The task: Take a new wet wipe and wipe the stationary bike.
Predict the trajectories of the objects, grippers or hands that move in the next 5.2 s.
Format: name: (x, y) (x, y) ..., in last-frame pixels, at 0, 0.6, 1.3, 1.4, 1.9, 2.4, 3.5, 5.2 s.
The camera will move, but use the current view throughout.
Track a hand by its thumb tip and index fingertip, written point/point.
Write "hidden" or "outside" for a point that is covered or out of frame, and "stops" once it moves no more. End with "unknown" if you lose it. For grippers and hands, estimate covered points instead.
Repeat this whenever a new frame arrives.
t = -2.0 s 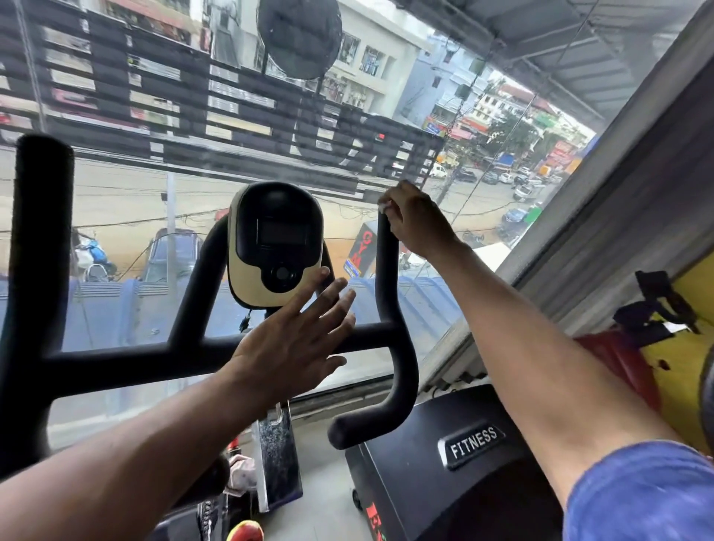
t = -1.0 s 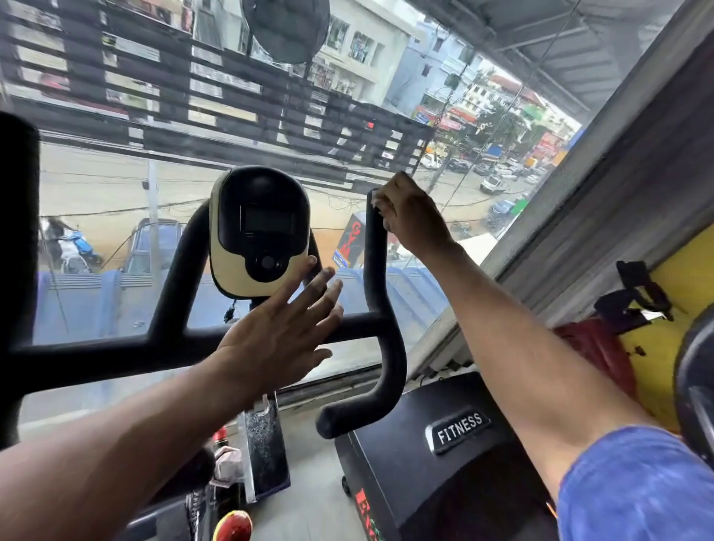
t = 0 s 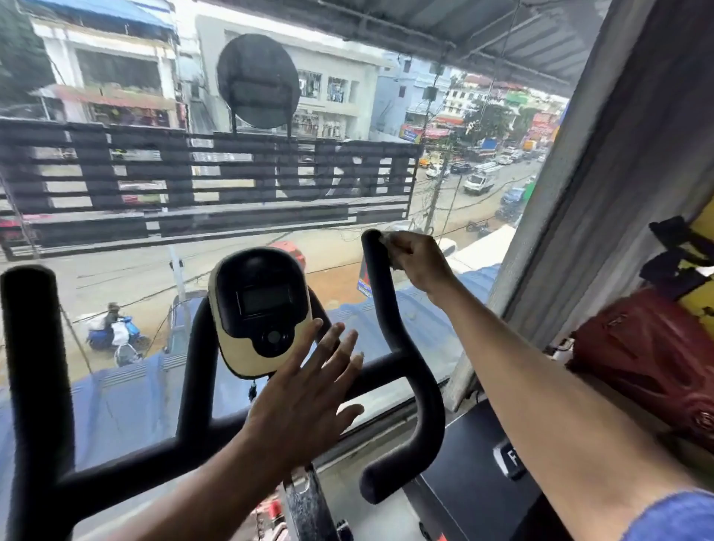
small crumpled white wet wipe: (386, 239) (391, 246) (406, 315) (407, 319) (406, 334) (359, 239) (380, 335) hidden
left hand: (354, 393)/(343, 344) (338, 353)/(328, 316) (335, 354)/(329, 328) (333, 355)/(326, 327) (334, 364)/(329, 310) (312, 355)/(308, 295) (308, 352)/(308, 296) (313, 358)/(319, 320)
right hand: (384, 238)/(377, 243) (389, 255)/(379, 247) (408, 325)/(399, 336) (409, 332)/(402, 344) (422, 339)/(404, 337) (370, 248)/(365, 252) (395, 337)/(394, 351) unknown

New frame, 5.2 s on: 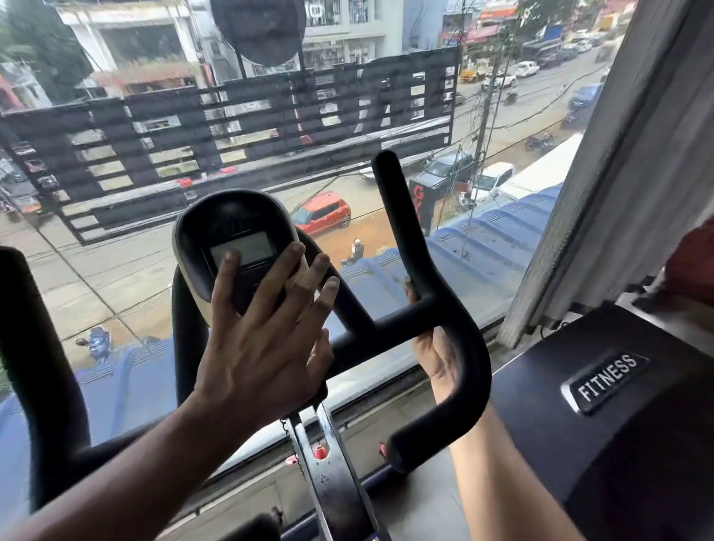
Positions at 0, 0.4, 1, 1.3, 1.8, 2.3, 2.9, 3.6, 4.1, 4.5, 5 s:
small crumpled white wet wipe: hidden hidden (392, 240) (390, 230) (378, 193) (371, 167) (366, 171) (402, 284) (416, 282) (432, 298) (421, 300)

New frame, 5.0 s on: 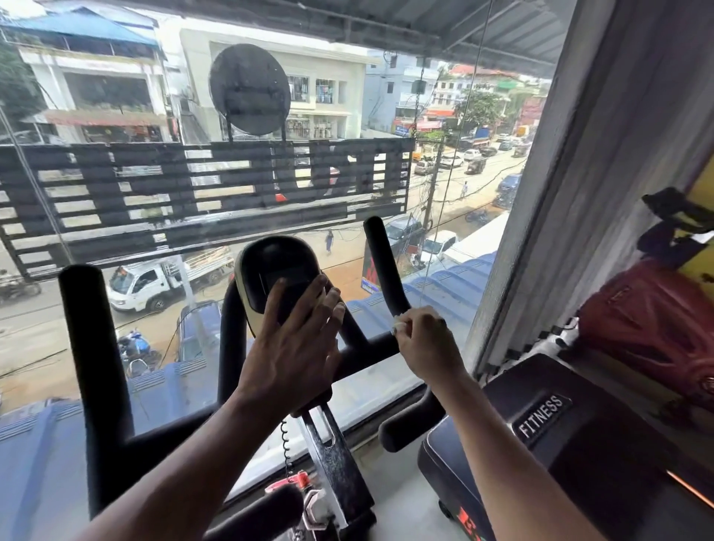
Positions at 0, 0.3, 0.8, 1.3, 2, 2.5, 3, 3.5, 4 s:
small crumpled white wet wipe: (400, 325) (410, 326) (397, 335) (400, 335) (382, 341) (397, 343) (345, 358) (351, 357) (333, 357)
left hand: (329, 335)/(332, 300) (329, 333)/(332, 299) (331, 333)/(330, 300) (329, 333)/(332, 298) (329, 338)/(332, 301) (285, 400)/(288, 341) stops
right hand: (399, 327)/(396, 326) (416, 324)/(410, 323) (395, 339)/(387, 332) (402, 334)/(393, 327) (398, 344)/(385, 339) (391, 347)/(395, 338) (347, 353)/(341, 350) (350, 357)/(345, 349) (334, 356)/(331, 354)

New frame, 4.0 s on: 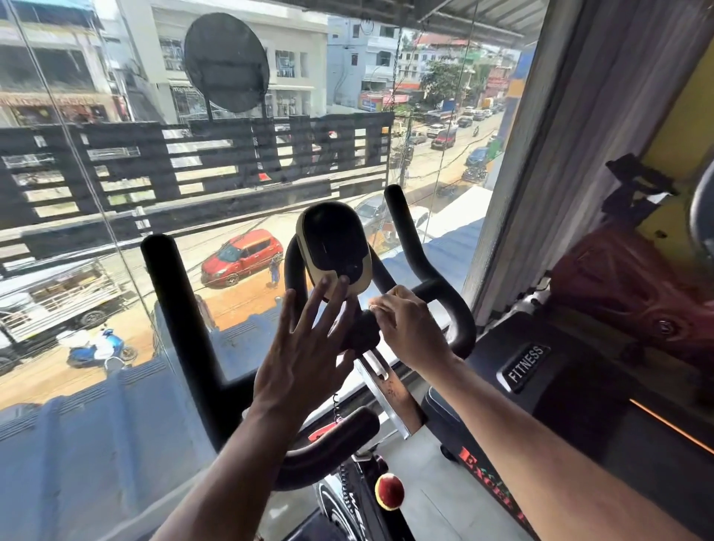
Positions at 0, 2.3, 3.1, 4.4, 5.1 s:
small crumpled white wet wipe: (378, 308) (432, 307) (411, 318) (411, 270) (401, 278)
right hand: (381, 306)/(375, 306) (430, 311)/(433, 306) (406, 310)/(405, 315) (413, 279)/(408, 284) (406, 280)/(396, 278)

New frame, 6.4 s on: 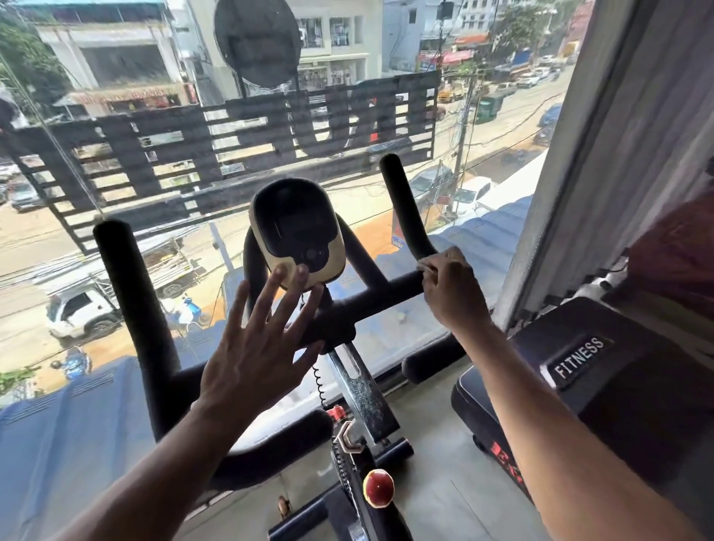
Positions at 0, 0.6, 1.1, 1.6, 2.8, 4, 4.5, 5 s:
small crumpled white wet wipe: (426, 267) (484, 331) (426, 300) (366, 329) (377, 347) (362, 272) (355, 235) (360, 229)
left hand: (315, 334)/(307, 282) (332, 327)/(320, 268) (333, 329)/(320, 273) (333, 330)/(320, 272) (332, 330)/(322, 272) (291, 322)/(257, 257) (293, 322)/(251, 255) (294, 322)/(251, 254)
right hand: (421, 273)/(416, 268) (472, 322)/(468, 317) (423, 288)/(431, 291) (364, 312)/(368, 322) (380, 352)/(366, 341) (379, 283)/(367, 284) (350, 233)/(346, 226) (363, 239)/(358, 236)

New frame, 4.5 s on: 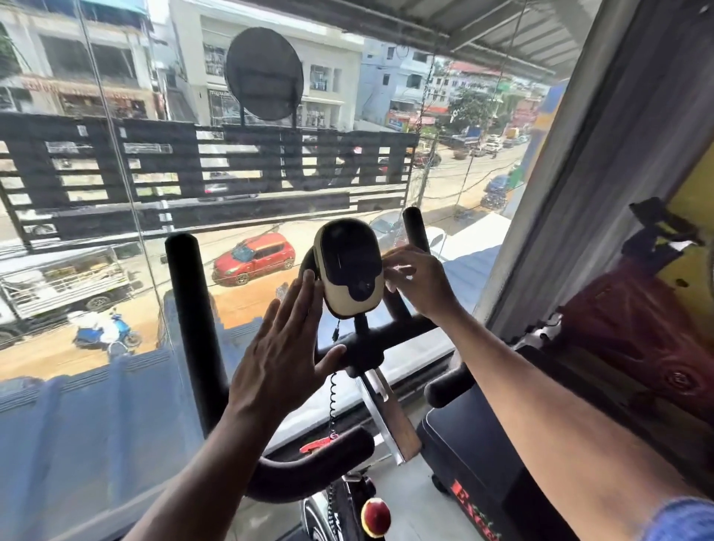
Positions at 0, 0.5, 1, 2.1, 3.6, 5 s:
small crumpled white wet wipe: (390, 272) (390, 267) hidden (374, 227) (403, 330) (325, 350)
left hand: (342, 343)/(313, 280) (344, 344)/(314, 279) (345, 344)/(315, 278) (343, 345)/(313, 278) (313, 403)/(306, 333) (269, 350)/(305, 309)
right hand: (386, 270)/(382, 264) (392, 276)/(388, 273) (370, 257)/(364, 264) (369, 242)/(357, 239) (417, 335)/(410, 327) (330, 360)/(323, 349)

